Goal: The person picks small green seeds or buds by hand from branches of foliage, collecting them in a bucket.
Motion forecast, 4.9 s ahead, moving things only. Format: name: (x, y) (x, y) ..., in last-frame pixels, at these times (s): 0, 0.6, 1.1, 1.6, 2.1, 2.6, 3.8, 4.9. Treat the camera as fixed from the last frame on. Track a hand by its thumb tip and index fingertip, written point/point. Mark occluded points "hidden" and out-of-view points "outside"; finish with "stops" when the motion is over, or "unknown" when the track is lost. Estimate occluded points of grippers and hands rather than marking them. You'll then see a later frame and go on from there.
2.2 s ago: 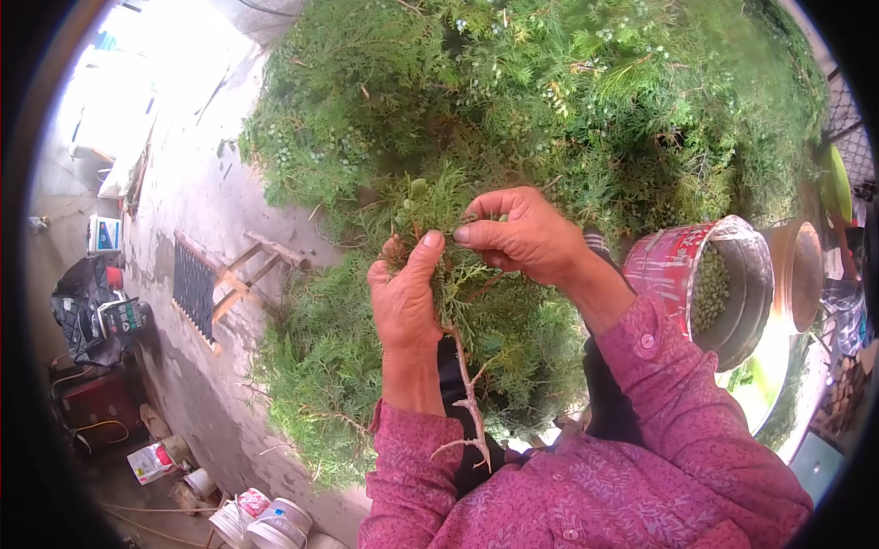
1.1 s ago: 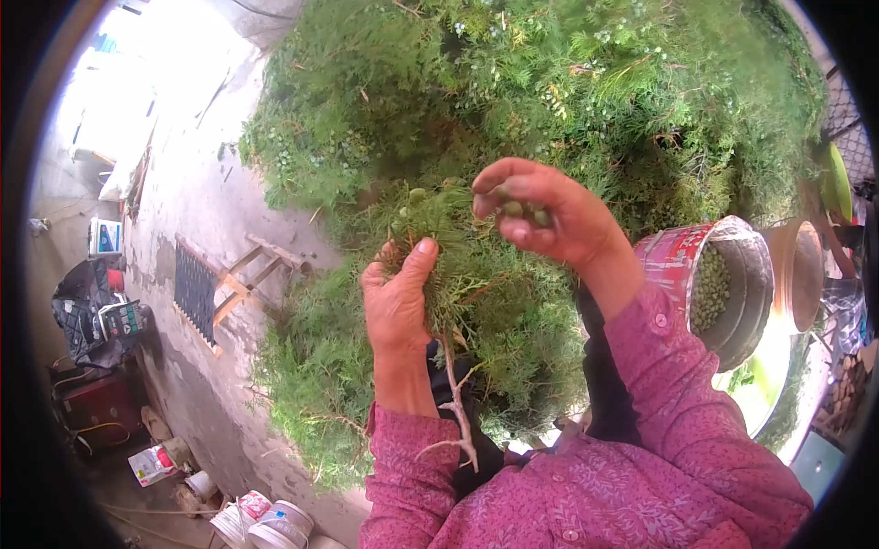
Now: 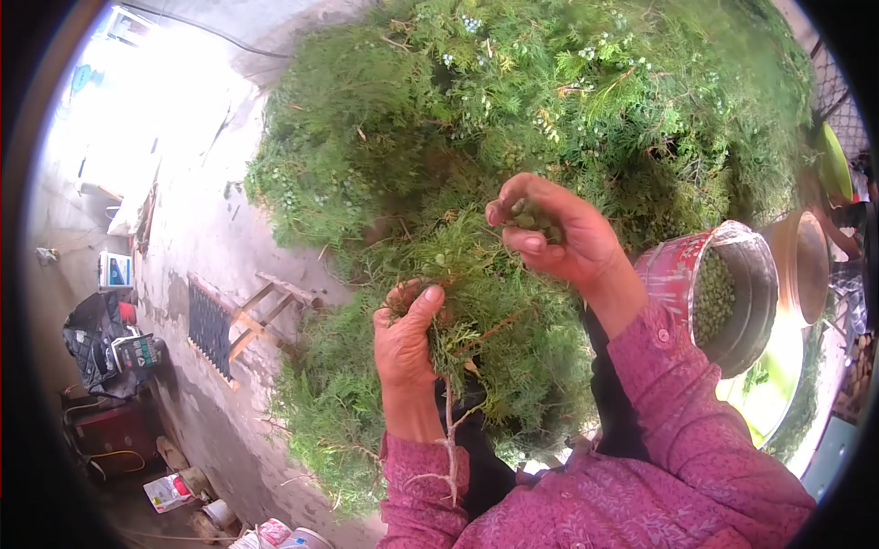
leafy cypress branch: (450, 313) (455, 324) (460, 328) (450, 346) (483, 499) outside (532, 546) outside
handful of green seed cones: (530, 220) (505, 244) (487, 260) (535, 241) hidden hidden hidden hidden
left hand: (431, 287)/(420, 283) (452, 303)/(432, 289) (472, 307)/(446, 289) (402, 301)/(400, 299) (374, 506)/(398, 515) outside outside outside
right hand: (535, 180)/(515, 191) (461, 278)/(467, 282) (467, 288)/(466, 279) (516, 256)/(507, 246) (756, 323)/(764, 304) (568, 544)/outside outside outside

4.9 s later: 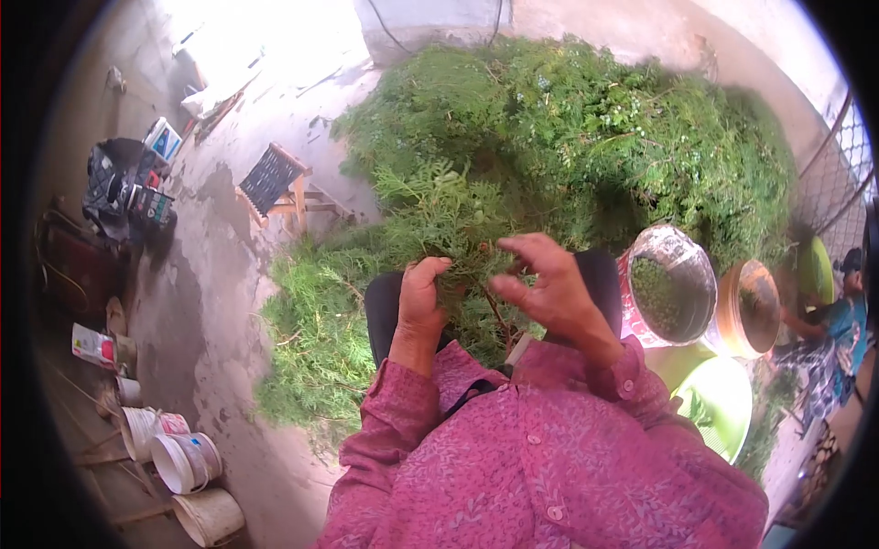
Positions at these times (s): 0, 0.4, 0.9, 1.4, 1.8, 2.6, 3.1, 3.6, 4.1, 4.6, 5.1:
leafy cypress branch: (456, 244) (451, 240) (456, 245) (478, 253) (471, 264) (482, 265) (481, 258) (481, 251) stops
left hand: (440, 259)/(455, 248) (451, 272)/(459, 261) (456, 273)/(459, 258) (509, 295)/(496, 262) (491, 288)/(482, 260) (497, 304)/(491, 269) (486, 292)/(476, 264) (495, 290)/(489, 266) (496, 276)/(487, 253) (494, 276)/(484, 257) (500, 275)/(491, 255)
right hand: (497, 287)/(504, 245) (475, 273)/(466, 249) (489, 276)/(493, 255) (500, 272)/(506, 268) (544, 232)/(542, 245) (509, 298)/(507, 290) (570, 290)/(556, 289) (522, 242)/(518, 240) (506, 267)/(511, 254) (561, 223)/(557, 218) (506, 248)/(509, 240)

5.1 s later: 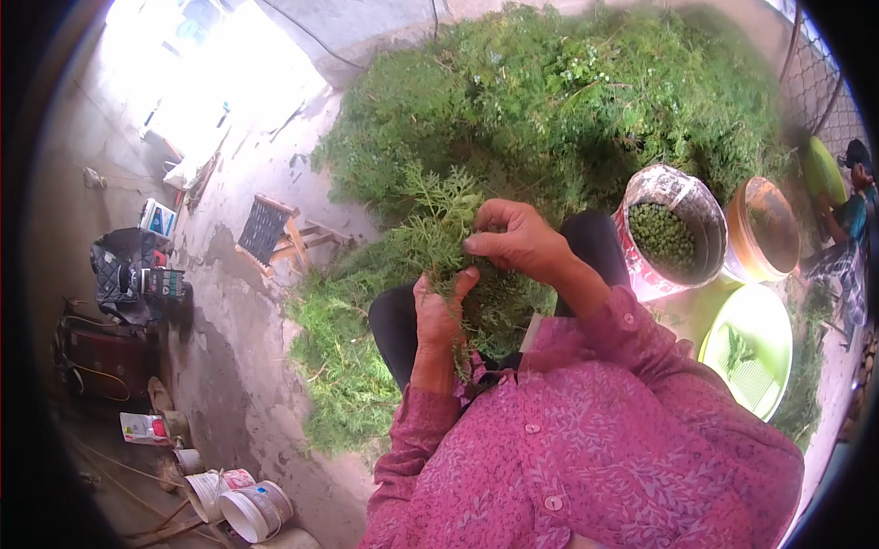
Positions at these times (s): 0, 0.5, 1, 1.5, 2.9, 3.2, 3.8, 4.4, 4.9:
leafy cypress branch: (445, 247) (441, 252) (445, 249) (467, 247) (444, 240) (447, 240) (440, 265) stops
left hand: (474, 270)/(462, 252) (459, 264)/(447, 247) (457, 270)/(444, 250) (470, 269)/(456, 250) (461, 276)/(458, 257) (472, 279)/(463, 258) (429, 274)/(425, 260) (433, 270)/(435, 253) (439, 268)/(439, 251)
right hand: (470, 243)/(473, 233) (496, 243)/(493, 245) (481, 272)/(478, 261) (496, 266)/(497, 256) (465, 272)/(463, 250) (464, 269)/(470, 258) (522, 229)/(518, 234) (483, 276)/(482, 244) (481, 285)/(473, 259)

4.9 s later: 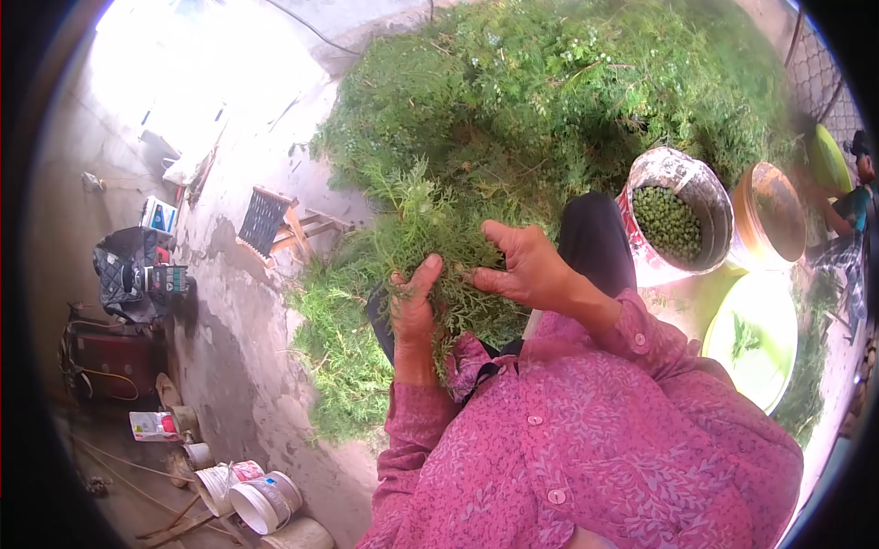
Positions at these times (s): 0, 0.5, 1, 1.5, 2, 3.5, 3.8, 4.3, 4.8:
leafy cypress branch: (434, 253) (454, 239) (430, 247) (437, 243) (442, 232) (477, 233) (478, 234) (479, 254) (389, 264)
left hand: (434, 258)/(434, 241) (458, 256)/(450, 242) (392, 244)/(399, 238) (423, 250)/(442, 248) (455, 255)/(462, 244) (481, 264)/(479, 256) (479, 262)/(473, 260) (445, 279)/(441, 263) (368, 272)/(360, 263)
right hand: (478, 275)/(469, 248) (489, 269)/(489, 290) (565, 239)/(556, 241) (622, 186)/(622, 167) (478, 236)/(478, 197) (510, 198)/(488, 207) (511, 200)/(494, 209) (507, 236)/(499, 232) (676, 164)/(673, 168)

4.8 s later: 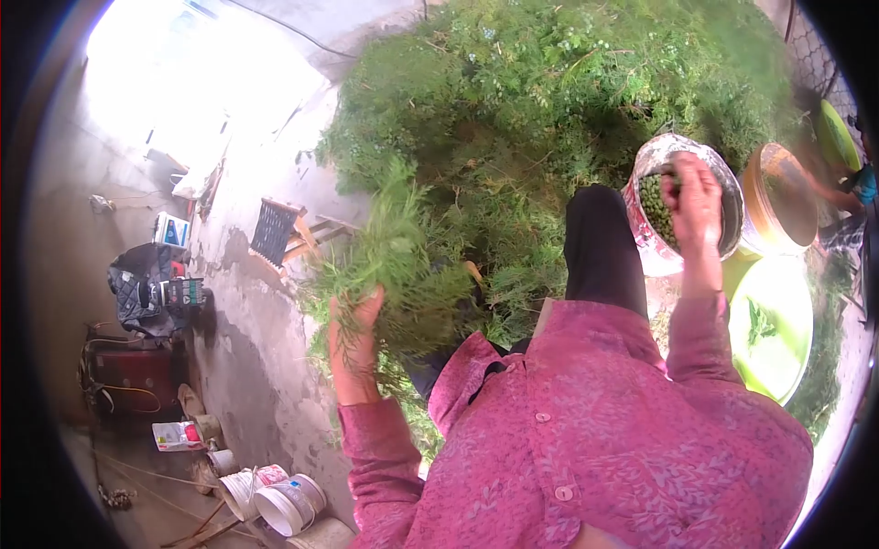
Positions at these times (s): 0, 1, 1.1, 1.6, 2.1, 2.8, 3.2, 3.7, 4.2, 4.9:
leafy cypress branch: (391, 274) (413, 307) (413, 306) (401, 319) stops
left hand: (370, 285)/(364, 275) (388, 302)/(418, 292) (396, 308)/(422, 286) (368, 327)/(400, 329) (386, 327)/(412, 311) (376, 320)/(401, 336) (379, 315)/(403, 331) (376, 316)/(396, 351) (389, 311)/(408, 344) (385, 312)/(406, 340)
right hand: (678, 156)/(675, 160) (452, 278)/(447, 252) (447, 284)/(453, 261) (496, 210)/(489, 210) (447, 278)/(442, 264) (455, 286)/(437, 279) (441, 280)/(432, 272) (460, 259)/(449, 256) (433, 280)/(421, 277) (457, 257)/(448, 256)

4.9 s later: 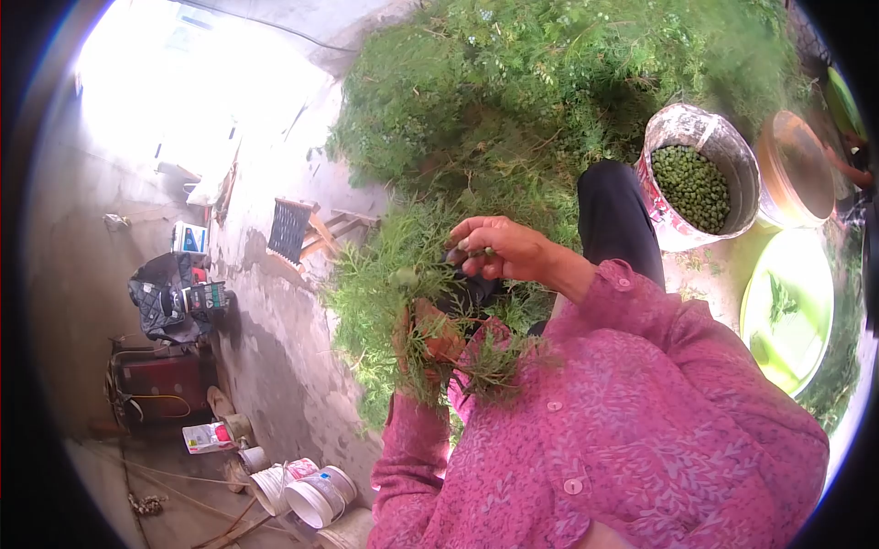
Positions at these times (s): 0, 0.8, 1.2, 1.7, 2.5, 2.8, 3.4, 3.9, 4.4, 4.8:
leafy cypress branch: (407, 307) (406, 304) (410, 307) (402, 302) (431, 285) (433, 277) (441, 277) (445, 279) (443, 291) (441, 288)
left hand: (395, 303)/(417, 330) (387, 303)/(410, 330) (395, 296)/(423, 312) (384, 307)/(413, 315) (412, 278)/(446, 277) (426, 287)/(450, 269) (433, 283)/(452, 263) (447, 285)/(454, 265) (427, 298)/(438, 280) (438, 291)/(446, 272)
right hand: (464, 243)/(455, 243) (469, 240)/(462, 235) (443, 281)/(435, 275) (523, 170)/(525, 168) (450, 263)/(451, 244) (436, 274)/(439, 254) (446, 277)/(435, 256) (461, 261)/(463, 232) (495, 240)/(472, 232) (454, 273)/(438, 246)

